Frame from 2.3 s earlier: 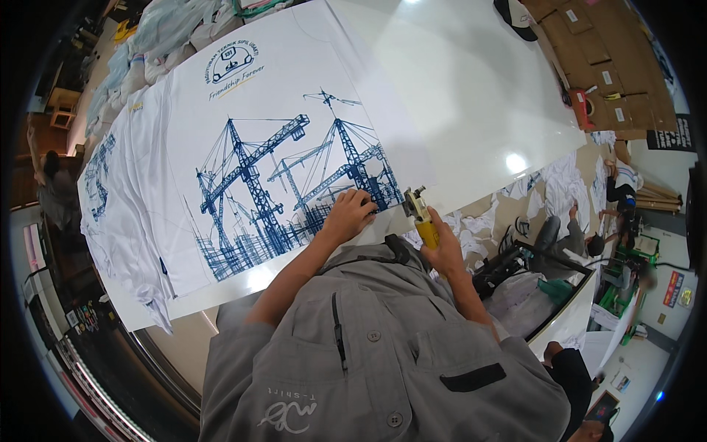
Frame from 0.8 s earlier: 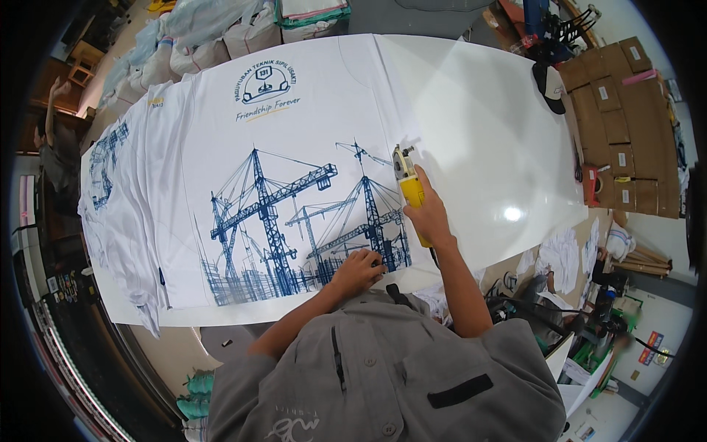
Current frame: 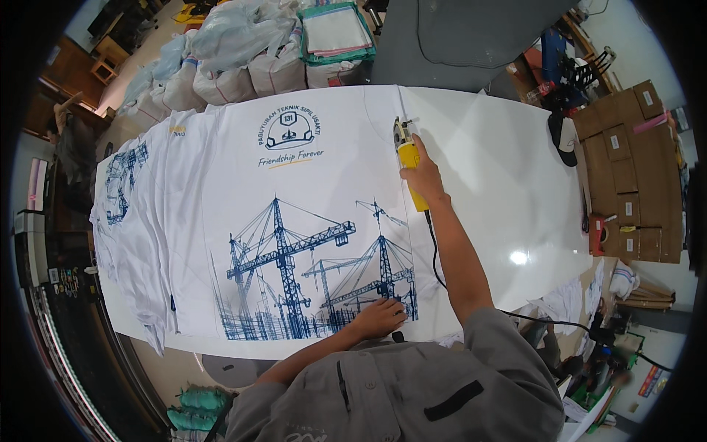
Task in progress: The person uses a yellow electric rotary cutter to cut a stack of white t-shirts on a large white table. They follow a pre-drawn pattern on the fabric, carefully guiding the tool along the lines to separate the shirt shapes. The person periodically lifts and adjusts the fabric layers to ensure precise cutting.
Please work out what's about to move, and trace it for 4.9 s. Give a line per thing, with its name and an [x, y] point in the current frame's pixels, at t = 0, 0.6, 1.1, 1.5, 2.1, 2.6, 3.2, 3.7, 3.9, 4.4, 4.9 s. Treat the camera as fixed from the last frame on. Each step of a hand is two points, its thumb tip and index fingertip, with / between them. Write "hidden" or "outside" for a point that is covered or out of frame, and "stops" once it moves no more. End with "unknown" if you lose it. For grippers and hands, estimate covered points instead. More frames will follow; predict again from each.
yellow electric rotary cutter: [408, 152] [394, 96] [410, 83] [432, 208] [400, 314] [470, 311] [462, 265] [453, 247] [459, 247] [454, 212] [443, 197]
white shirt panel with crane print and round logo: [304, 221] [306, 216] [308, 218] [303, 221] [307, 230] [314, 245] [314, 240] [310, 228] [307, 224] [317, 223] [312, 229]
left hand: [399, 325]/[403, 316] [418, 322]/[429, 301] [432, 346]/[443, 340] [307, 264]/[287, 248] [234, 306]/[213, 296] [418, 308]/[416, 281] [378, 262]/[378, 247] [383, 139]/[373, 119] [403, 129]/[391, 111] [409, 265]/[408, 244] [416, 284]/[416, 261]
right hand: [405, 174]/[416, 135] [390, 111]/[404, 80] [405, 99]/[421, 59] [430, 228]/[442, 184] [400, 329]/[404, 291] [466, 326]/[471, 297] [459, 282]/[474, 244] [450, 262]/[460, 232] [456, 263]/[468, 233] [469, 234]/[457, 199] [459, 219]/[442, 183]

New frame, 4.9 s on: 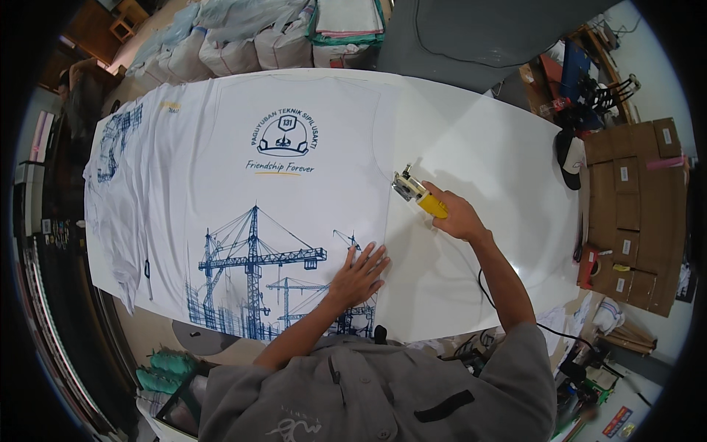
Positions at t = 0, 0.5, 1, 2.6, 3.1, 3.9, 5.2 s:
yellow electric rotary cutter: [424, 198] [416, 192] [407, 186] [401, 96] [503, 214] [359, 322] [300, 359]
white shirt panel with crane print and round logo: [285, 210] [284, 210] [283, 211] [283, 204] [284, 201] [305, 204] [346, 245]
white fabric sheet with crane and sleeve prints: [138, 188] [138, 188] [138, 188] [138, 188] [138, 188] [138, 188] [177, 203]
left hand: [383, 283]/[386, 260] [385, 283]/[390, 260] [386, 283]/[391, 260] [388, 277]/[393, 259] [454, 235]/[451, 223] [363, 132]/[352, 105] [250, 328]/[246, 321]
right hand: [437, 223]/[425, 182] [431, 215]/[420, 175] [413, 207]/[411, 166] [393, 109]/[416, 79] [492, 228]/[521, 200] [364, 336]/[346, 316] [290, 372]/[313, 352]

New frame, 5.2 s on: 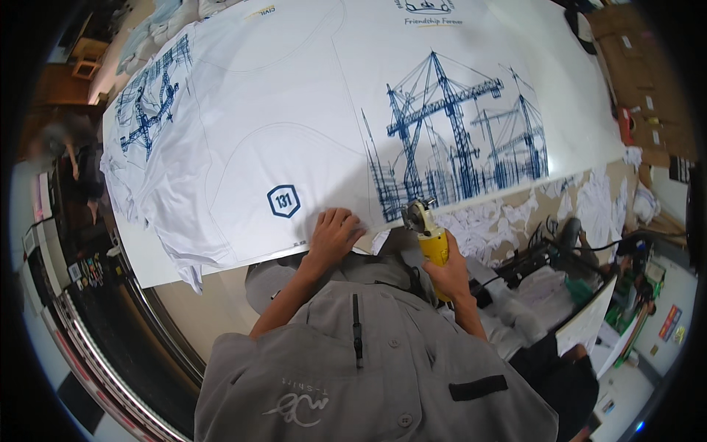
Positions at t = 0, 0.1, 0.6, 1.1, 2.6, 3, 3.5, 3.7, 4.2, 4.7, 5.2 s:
yellow electric rotary cutter: [432, 242] [419, 255] [398, 256] [400, 247] [389, 191] [386, 175] [373, 129] [368, 104] [352, 54] [390, 85] [453, 163]
left hand: [362, 231]/[356, 222] [362, 227]/[357, 221] [352, 221]/[350, 211] [323, 225]/[305, 198] [327, 232]/[307, 201] [328, 232]/[307, 201] [324, 230]/[306, 198] [314, 211]/[297, 183] [309, 205]/[292, 180] [268, 165]/[239, 147] [268, 196]/[234, 180]
right hand: [427, 262]/[442, 230] [413, 274]/[433, 242] [394, 275]/[415, 238] [397, 267]/[415, 230] [386, 212]/[402, 168] [384, 197]/[399, 153] [371, 150]/[386, 107] [364, 124]/[381, 83] [347, 71]/[364, 34] [385, 100]/[408, 69] [450, 177]/[468, 141]

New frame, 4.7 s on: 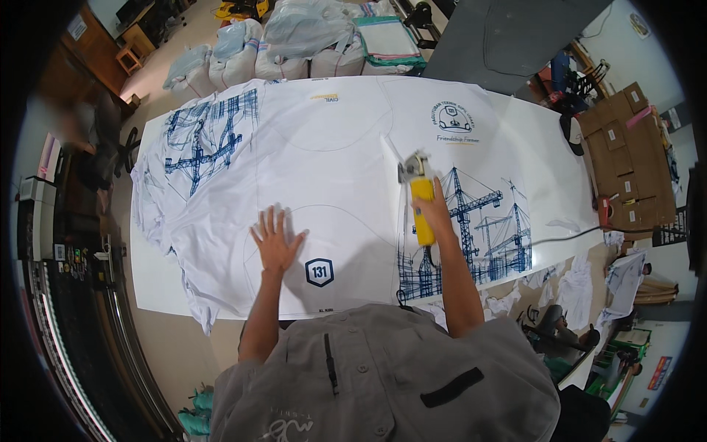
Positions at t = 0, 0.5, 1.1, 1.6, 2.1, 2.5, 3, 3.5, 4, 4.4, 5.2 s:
yellow electric rotary cutter: [421, 191] [458, 260] [407, 252] [394, 213] [385, 196] [383, 192] [397, 181] [404, 161] [402, 141] [397, 123] [393, 100]
white fabric sheet with crane and sleeve prints: [260, 199] [263, 199] [258, 185] [263, 179] [263, 168] stops
left hand: [306, 236]/[283, 212] [298, 263]/[268, 240] [284, 179]/[269, 156] [327, 225]/[323, 187] [318, 223]/[320, 182] [318, 225]/[320, 185] [318, 225]/[319, 186] [316, 225]/[317, 188] [315, 226]/[315, 190] [314, 227]/[316, 191] [316, 218]/[312, 183]
right hand: [416, 204]/[435, 179] [455, 270]/[472, 243] [397, 262]/[429, 236] [388, 230]/[414, 197] [374, 206]/[408, 186] [369, 198]/[407, 187] [384, 188]/[417, 173] [397, 173]/[418, 148] [398, 155]/[415, 129] [394, 138]/[409, 113] [384, 112]/[409, 92]

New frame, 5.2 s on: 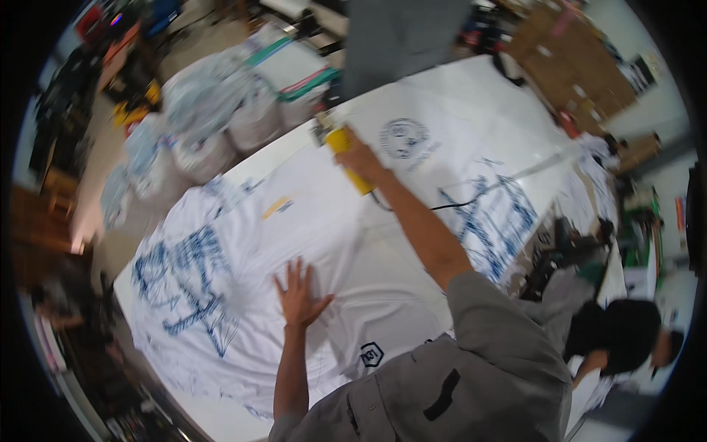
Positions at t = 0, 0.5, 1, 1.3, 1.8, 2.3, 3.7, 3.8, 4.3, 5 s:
yellow electric rotary cutter: [339, 143] [347, 233] [412, 288] [446, 271] [553, 242] [538, 228] [494, 169] [492, 169] [482, 162] [459, 148]
white shirt panel with crane print and round logo: [442, 182] [442, 182] [442, 182] [442, 182] [443, 201] [404, 235] [397, 247] [396, 248] [394, 249] [389, 253]
white fabric sheet with crane and sleeve prints: [254, 282] [237, 284] stops
black power cord: [486, 192] [486, 192] [589, 280] [584, 272] [570, 199] stops
left hand: [330, 295]/[307, 266] [531, 210]/[533, 187] [582, 289]/[578, 291] [563, 295]/[568, 286] [467, 264]/[452, 243] [378, 339]/[372, 303] unknown
right hand: [338, 162]/[350, 125] [351, 263]/[354, 217] [424, 315]/[412, 266] [454, 294]/[450, 250] [549, 245]/[554, 233] [536, 233]/[538, 220] [505, 179]/[488, 155] [504, 178]/[487, 155] [493, 172]/[474, 148] [470, 159]/[450, 135]

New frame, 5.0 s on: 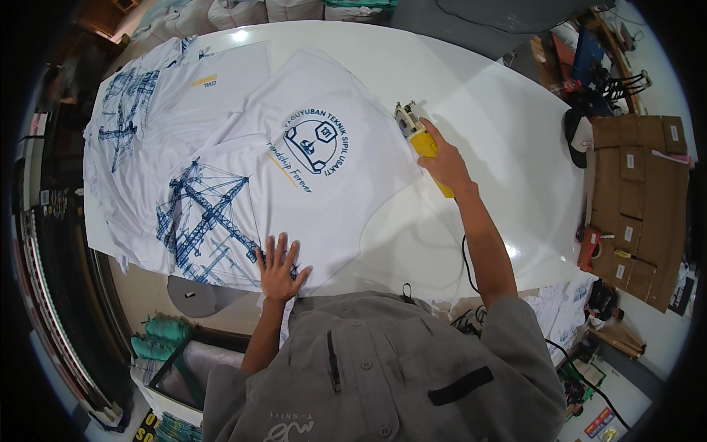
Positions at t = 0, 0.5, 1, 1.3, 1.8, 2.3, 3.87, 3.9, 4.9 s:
yellow electric rotary cutter: [421, 140] [453, 138] [516, 210] [489, 224] [446, 216] [441, 190] [421, 147] [420, 146] [456, 125]
white shirt panel with crane print and round logo: [282, 186] [282, 183] [282, 180] [294, 198] [304, 215] [304, 210] [302, 213] stops
left hand: [309, 269]/[295, 243] [403, 194]/[398, 164] [432, 240]/[436, 223] [420, 238]/[420, 210] [392, 253]/[396, 234] [390, 252]/[395, 232] [391, 253]/[395, 233] [391, 253]/[395, 233] [416, 162]/[406, 134]
right hand: [423, 162]/[424, 120] [451, 155]/[463, 115] [510, 227]/[531, 185] [489, 247]/[501, 203] [448, 238]/[454, 198] [446, 210]/[447, 168] [426, 167]/[422, 124] [425, 166]/[421, 122] [457, 146]/[464, 97]

